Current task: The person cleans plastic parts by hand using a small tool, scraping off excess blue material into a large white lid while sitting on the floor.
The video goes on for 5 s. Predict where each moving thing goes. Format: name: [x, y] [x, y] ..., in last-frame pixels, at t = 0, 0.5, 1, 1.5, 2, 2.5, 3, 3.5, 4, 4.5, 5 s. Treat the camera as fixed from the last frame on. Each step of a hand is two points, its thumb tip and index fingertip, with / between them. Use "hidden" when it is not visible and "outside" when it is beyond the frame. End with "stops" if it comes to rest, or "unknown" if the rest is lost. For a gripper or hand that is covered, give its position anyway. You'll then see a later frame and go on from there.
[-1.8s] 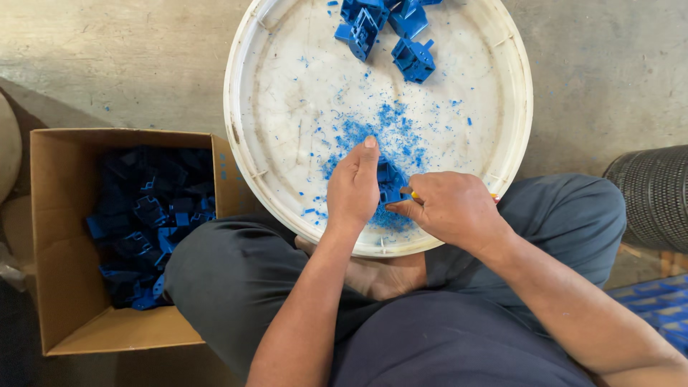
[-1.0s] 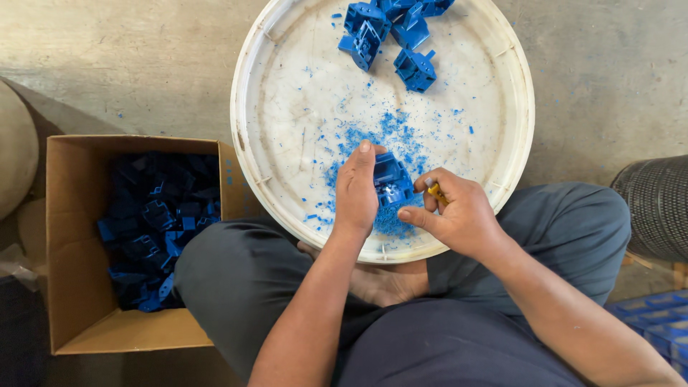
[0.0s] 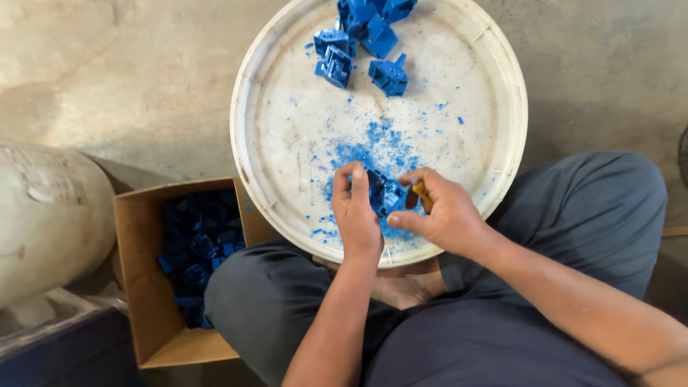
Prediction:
blue plastic part: [386, 193] [383, 203] [378, 206] [375, 197] [376, 196] [377, 195] [381, 202] [386, 188] [353, 186] [359, 197] [360, 202]
yellow utility knife: [421, 192] [415, 197] [433, 200] [407, 196] [405, 198] [394, 217] [420, 197] [420, 184] [421, 262] [385, 222] [377, 231]
left hand: [357, 171]/[364, 169] [358, 177]/[364, 175] [359, 180]/[365, 179] [349, 176]/[355, 172] [350, 180]/[355, 174] [351, 178]/[356, 173] [360, 179]/[366, 179] [373, 181]/[363, 171] [336, 168]/[345, 177] [348, 182]/[343, 182] [349, 186]/[347, 186]
right hand: [393, 222]/[402, 185] [388, 236]/[405, 196] [386, 232]/[421, 218] [379, 232]/[400, 195] [381, 235]/[402, 199] [377, 231]/[395, 223] [397, 211]/[407, 203] [399, 191]/[410, 193] [410, 241]/[392, 234] [396, 232]/[383, 220] [384, 239]/[372, 233]

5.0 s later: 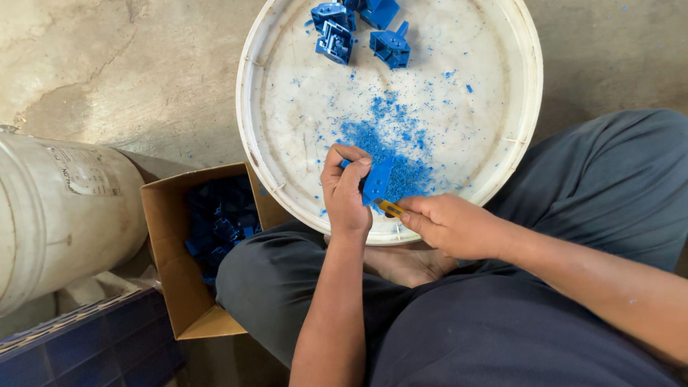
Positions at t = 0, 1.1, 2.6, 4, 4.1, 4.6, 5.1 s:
yellow utility knife: [394, 210] [398, 204] [406, 194] [418, 165] [417, 177] [407, 199] [409, 192]
left hand: [363, 164]/[360, 164] [365, 165]/[358, 164] [364, 164]/[359, 161] [370, 153]/[371, 146] [369, 157]/[366, 157] [370, 166]/[365, 166] [361, 165]/[356, 167]
right hand: [401, 217]/[390, 211] [410, 221]/[394, 196] [413, 209]/[411, 193] [429, 181]/[416, 163] [427, 192]/[416, 172] [418, 208]/[407, 200] [418, 205]/[403, 183]

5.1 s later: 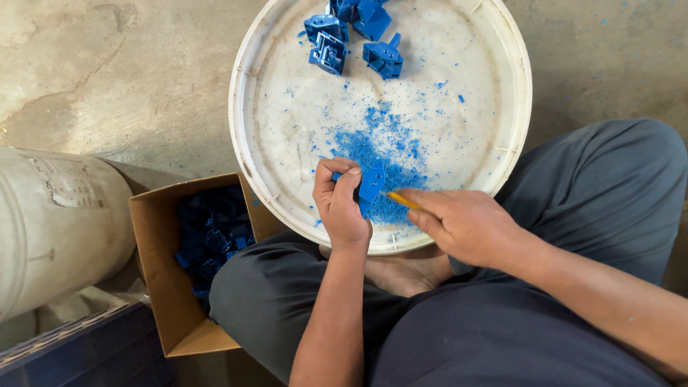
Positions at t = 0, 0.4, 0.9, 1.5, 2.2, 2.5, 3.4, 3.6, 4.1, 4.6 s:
blue plastic part: [370, 186] [374, 184] [373, 183] [372, 182] [374, 184] [373, 187] [396, 202] [396, 203] [403, 211] [402, 212]
yellow utility knife: [403, 200] [401, 190] [402, 191] [400, 199] [403, 196] [435, 177] [427, 184] [447, 190] [434, 220] [425, 218]
left hand: [355, 174]/[350, 176] [358, 172]/[354, 175] [357, 170]/[353, 177] [355, 170]/[352, 177] [358, 172]/[353, 180] [361, 176]/[356, 179] [427, 220]/[393, 180] [424, 224]/[399, 184] [424, 241]/[417, 198] [425, 238]/[416, 197]
right hand: [411, 213]/[396, 191] [409, 206]/[402, 186] [409, 206]/[402, 186] [408, 219]/[400, 192] [408, 210]/[405, 192] [434, 195]/[429, 187] [421, 200]/[425, 212] [441, 206]/[434, 196] [445, 224]/[437, 212] [435, 225]/[428, 209]

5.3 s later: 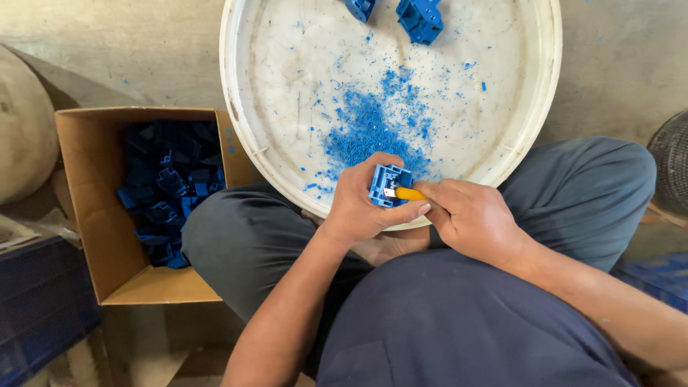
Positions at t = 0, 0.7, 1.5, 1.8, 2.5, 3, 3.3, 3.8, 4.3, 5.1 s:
yellow utility knife: [410, 195] [413, 193] [423, 197] [421, 195] [420, 194] [418, 195] [418, 196] [415, 193] [414, 187] [421, 190]
left hand: [426, 209]/[402, 171] [429, 206]/[402, 172] [423, 216]/[402, 170] [422, 217]/[403, 172] [423, 213]/[404, 172] [422, 215]/[405, 175] [421, 213]/[404, 173] [420, 205]/[402, 171] [423, 200]/[400, 169] [409, 197]/[409, 169]
right hand: [423, 206]/[417, 186] [427, 206]/[418, 185] [432, 203]/[424, 192] [427, 204]/[423, 191] [427, 203]/[423, 189] [427, 204]/[422, 191] [425, 205]/[422, 194] [424, 204]/[419, 189] [426, 197]/[418, 183] [429, 196]/[430, 196]

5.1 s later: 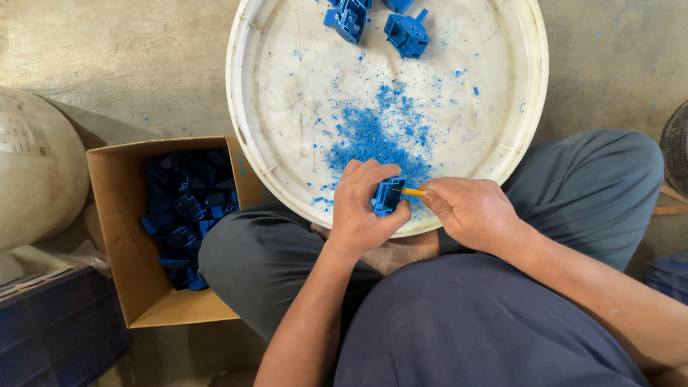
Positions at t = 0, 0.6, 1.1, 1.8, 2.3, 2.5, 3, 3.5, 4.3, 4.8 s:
left hand: [401, 200]/[398, 173] [413, 205]/[394, 175] [423, 200]/[394, 172] [427, 206]/[396, 174] [420, 197]/[394, 172] [419, 199]/[393, 171] [421, 200]/[391, 167] [417, 203]/[396, 173] stops
right hand: [421, 197]/[424, 197] [419, 203]/[410, 174] [424, 191]/[416, 183] [421, 199]/[416, 196] [415, 200]/[407, 190] [418, 198]/[413, 188] [421, 197]/[410, 184] [419, 194]/[412, 188] [418, 197]/[417, 198] [417, 199]/[417, 201]

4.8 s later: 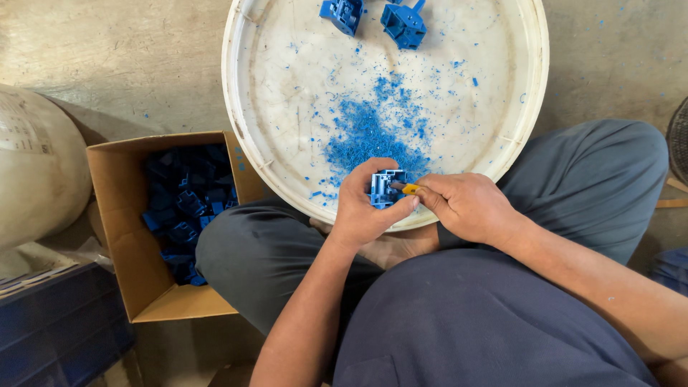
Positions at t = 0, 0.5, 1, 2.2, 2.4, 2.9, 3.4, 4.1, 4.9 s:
left hand: [416, 200]/[400, 170] [415, 202]/[400, 171] [416, 199]/[399, 171] [417, 197]/[399, 170] [418, 199]/[394, 167] [422, 200]/[401, 170] [421, 198]/[400, 170] [414, 205]/[401, 174] [410, 213]/[402, 175]
right hand: [420, 193]/[420, 195] [419, 195]/[416, 195] [418, 195]/[417, 198] [423, 194]/[415, 180] [424, 198]/[414, 179] [424, 198]/[415, 175] [424, 197]/[413, 176] [418, 198]/[413, 201] [416, 202]/[415, 188]

